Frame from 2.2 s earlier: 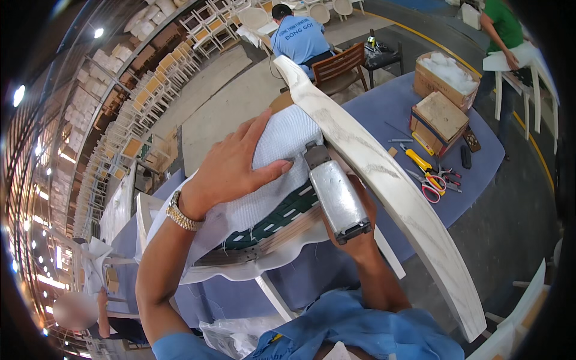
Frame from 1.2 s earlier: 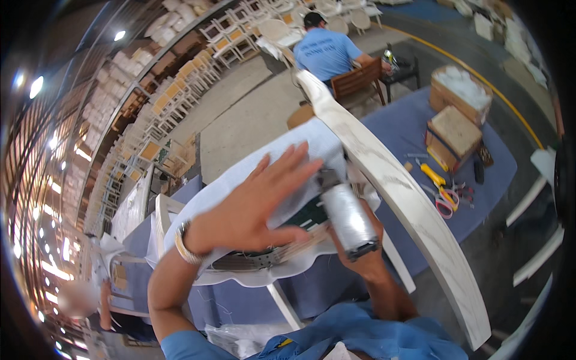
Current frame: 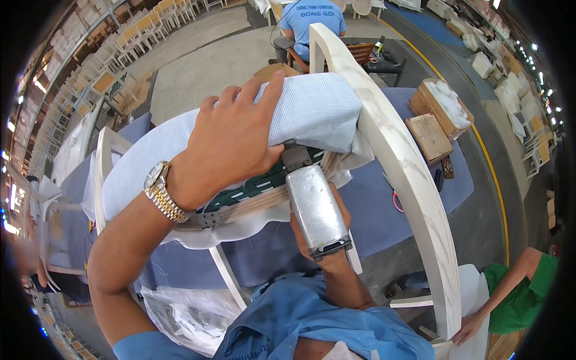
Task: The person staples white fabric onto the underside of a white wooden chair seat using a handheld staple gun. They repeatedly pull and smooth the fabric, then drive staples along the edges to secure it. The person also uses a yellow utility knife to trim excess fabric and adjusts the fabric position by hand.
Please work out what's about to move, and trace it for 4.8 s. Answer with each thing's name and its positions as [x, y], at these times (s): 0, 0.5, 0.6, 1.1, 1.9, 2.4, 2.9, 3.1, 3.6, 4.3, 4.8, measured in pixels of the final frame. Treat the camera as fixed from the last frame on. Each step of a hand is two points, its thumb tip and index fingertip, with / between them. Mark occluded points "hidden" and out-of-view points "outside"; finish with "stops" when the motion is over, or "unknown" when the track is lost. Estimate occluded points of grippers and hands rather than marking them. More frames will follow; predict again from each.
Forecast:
silver pneumatic staple gun: [315, 205] [319, 196] [328, 184] [325, 186] [276, 213] [277, 198] [291, 244] [297, 245] stops
white wooden chair with green webbing: [261, 187] [266, 192] [252, 198] [242, 198] [240, 189] [248, 201] [227, 201] [223, 200] [225, 194] [249, 186] [258, 183]
white upholstery fabric: [261, 121] [231, 121] [255, 133] [249, 142] [256, 127] [247, 132] [223, 142] [209, 149] [219, 141] [236, 119] [247, 112]
red-handled scissors: [397, 201] [397, 201] [397, 201] [397, 201] [397, 201] [397, 201] [397, 201] [397, 201] [397, 201] [397, 201] [397, 189]
left hand: [261, 145]/[277, 76] [268, 213]/[307, 143] [264, 143]/[284, 69] [270, 150]/[260, 78] [246, 155]/[257, 79] [245, 186]/[263, 116] [222, 184]/[191, 108] [203, 178]/[181, 116] [211, 177]/[176, 116] [163, 173]/[184, 112] [188, 186]/[193, 124]
right hand: [288, 218]/[301, 185] [298, 209]/[310, 180] [305, 197]/[315, 179] [305, 198]/[316, 174] [269, 225]/[282, 189] [272, 224]/[280, 196] [279, 244]/[276, 231] [160, 179]/[147, 157] [218, 73]/[218, 57] [471, 181]/[467, 165] [389, 197]/[395, 190]

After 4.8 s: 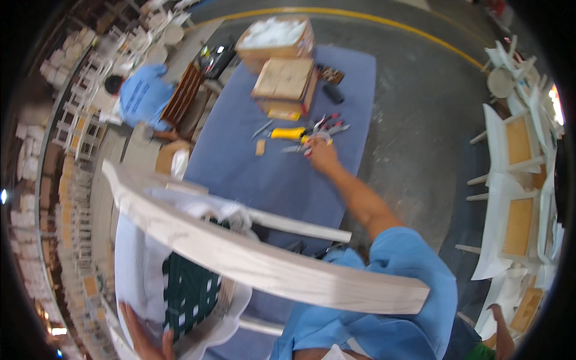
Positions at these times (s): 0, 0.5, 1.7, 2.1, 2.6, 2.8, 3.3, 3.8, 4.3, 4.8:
white wooden chair with green webbing: [189, 283] [189, 278] [184, 315] [182, 315] [179, 311] [179, 312] [180, 311] [179, 308] [179, 309] [187, 318]
white upholstery fabric: [140, 261] [150, 266] [149, 296] [147, 298] [145, 293] [146, 294] [146, 293] [143, 289] [143, 288] [145, 298]
yellow-handled screwdriver: [311, 139] [311, 148] [202, 303] [193, 313] [195, 305] [196, 301] [197, 303] [193, 293] [192, 284] [193, 282]
red-handled scissors: [308, 147] [305, 185] stops
left hand: [157, 325]/[125, 300] [160, 317]/[121, 299] [163, 306]/[122, 285] [161, 305]/[120, 283] [161, 305]/[120, 285] [162, 305]/[120, 285] [161, 302]/[121, 282] [158, 300]/[120, 279] [157, 298]/[120, 276] [158, 294]/[124, 275]
right hand: [314, 156]/[312, 145] [315, 154]/[319, 143] [226, 287]/[208, 274] [219, 293]/[201, 282] [219, 290]/[204, 279] [215, 285]/[204, 274] [209, 283]/[201, 278] [212, 277]/[201, 270] [205, 266]/[200, 261] [195, 253]/[205, 263]

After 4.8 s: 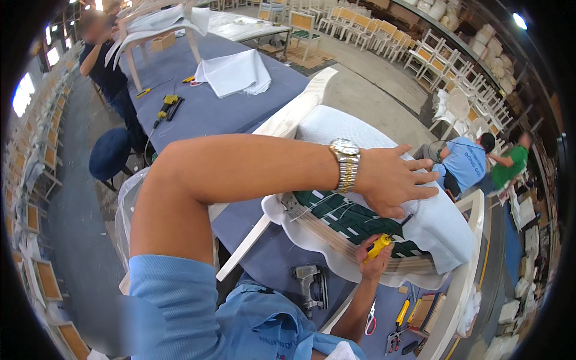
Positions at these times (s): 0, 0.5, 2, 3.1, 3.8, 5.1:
silver pneumatic staple gun: [310, 286] [310, 286] [310, 286] [310, 286] [310, 286] [392, 259]
white wooden chair with green webbing: [351, 219] [356, 220] [390, 236] [376, 222] [388, 236] [369, 224]
white upholstery fabric: [396, 184] [406, 193] [416, 208] [398, 196] [421, 209] [416, 198]
yellow-handled screwdriver: [381, 244] [389, 251] [385, 315] stops
left hand: [399, 213]/[435, 190] [388, 213]/[434, 187] [354, 240]/[419, 200] [439, 190]/[430, 186] [413, 219]/[440, 181] [399, 208]/[440, 183]
right hand: [393, 245]/[371, 240] [398, 248]/[374, 247] [377, 278]/[371, 260] [394, 219]/[385, 213] [350, 240]/[351, 235] [371, 255]/[394, 249]

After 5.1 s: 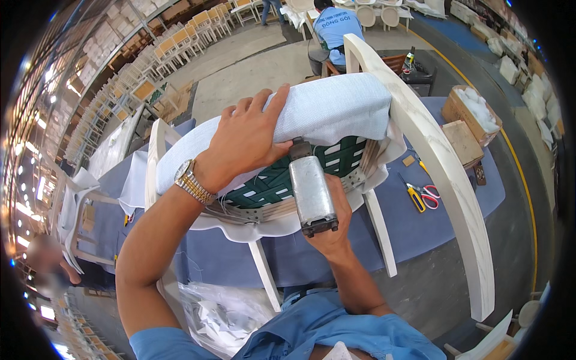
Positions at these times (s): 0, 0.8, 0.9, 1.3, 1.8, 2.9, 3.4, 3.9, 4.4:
silver pneumatic staple gun: [311, 191] [290, 192] [313, 188] [326, 178] [336, 178] [316, 198] [329, 189] [295, 213] [282, 216]
white wooden chair with green webbing: [275, 184] [269, 181] [280, 181] [270, 188] [277, 189] [267, 195] [277, 193] [259, 194] [256, 192]
white upholstery fabric: [284, 121] [291, 124] [288, 118] [255, 140] [270, 141] [247, 130] [258, 154] [253, 140] [261, 137]
left hand: [284, 144]/[284, 88] [266, 160]/[292, 98] [275, 188]/[299, 122] [255, 90]/[261, 83] [281, 152]/[273, 93] [264, 200]/[288, 136] [263, 125]/[265, 102] [255, 165]/[256, 103] [248, 164]/[260, 101]
right hand: [302, 202]/[312, 177] [288, 208]/[296, 178] [298, 199]/[308, 176] [307, 195]/[314, 175] [309, 192]/[319, 177] [293, 211]/[300, 188] [303, 200]/[314, 182] [272, 227]/[281, 199] [268, 228]/[274, 202]

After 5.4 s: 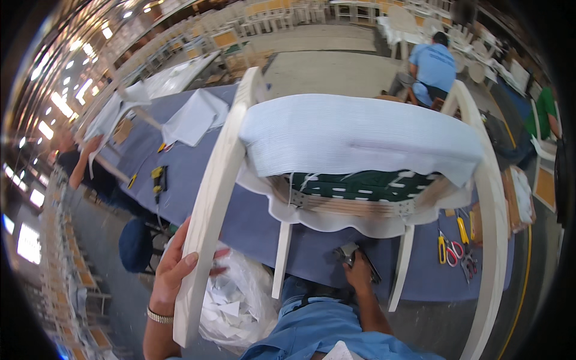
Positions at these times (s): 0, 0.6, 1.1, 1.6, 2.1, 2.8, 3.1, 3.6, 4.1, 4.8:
silver pneumatic staple gun: [353, 257] [329, 243] [329, 243] [329, 243] [329, 243] [329, 243] [329, 243] [331, 242] [378, 194] [369, 186]
white wooden chair with green webbing: [351, 184] [350, 182] [341, 185] [336, 181] [367, 176] [356, 184] [365, 188] [363, 176] [347, 179] [345, 178]
white upholstery fabric: [356, 135] [356, 135] [353, 130] [342, 124] [343, 125] [366, 140] [381, 146] [384, 133] [378, 133] [377, 131]
left hand: [196, 255]/[194, 214] [201, 232]/[204, 192] [221, 245]/[222, 197] [257, 12]/[279, 0] [377, 80]/[389, 87] [377, 137]/[389, 90] [376, 139]/[392, 88] [369, 140]/[384, 86] [367, 139]/[387, 87] [364, 135]/[388, 86]
right hand: [343, 266]/[354, 250] [387, 162]/[366, 149] [397, 140]/[377, 131] [396, 139]/[377, 143] [399, 152]/[376, 145] [379, 159]/[376, 172] [351, 252]/[367, 247] [328, 244]/[338, 235] [356, 190]/[378, 183] [348, 186]/[370, 183]

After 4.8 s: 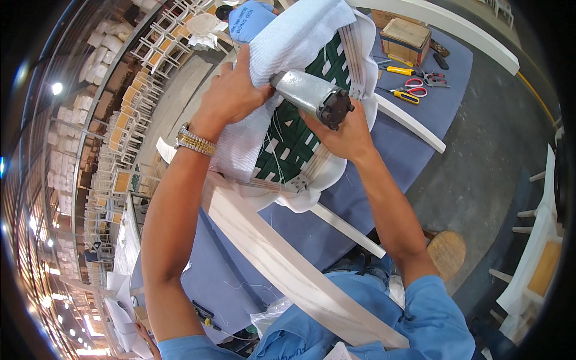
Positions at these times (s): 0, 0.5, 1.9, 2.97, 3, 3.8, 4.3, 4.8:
silver pneumatic staple gun: [311, 95] [308, 96] [311, 100] [295, 123] [293, 121] [285, 138] [277, 151] [305, 141]
white wooden chair with green webbing: [295, 126] [294, 129] [296, 120] [304, 109] [303, 104] [294, 112] [295, 114] [289, 110]
white upholstery fabric: [270, 67] [268, 66] [273, 63] [269, 67] [260, 69] [266, 72] [270, 76] [260, 76]
left hand: [268, 86]/[242, 44] [265, 86]/[242, 43] [266, 101]/[235, 59] [243, 112]/[231, 60] [225, 96]/[215, 58] [242, 123]/[223, 74] [242, 135]/[232, 71] [231, 118]/[219, 81]
right hand: [302, 120]/[311, 100] [300, 121]/[307, 102] [301, 123]/[305, 105] [287, 145]/[291, 119] [287, 142]/[291, 117] [286, 161]/[282, 131] [282, 175]/[278, 139] [295, 163]/[297, 134]

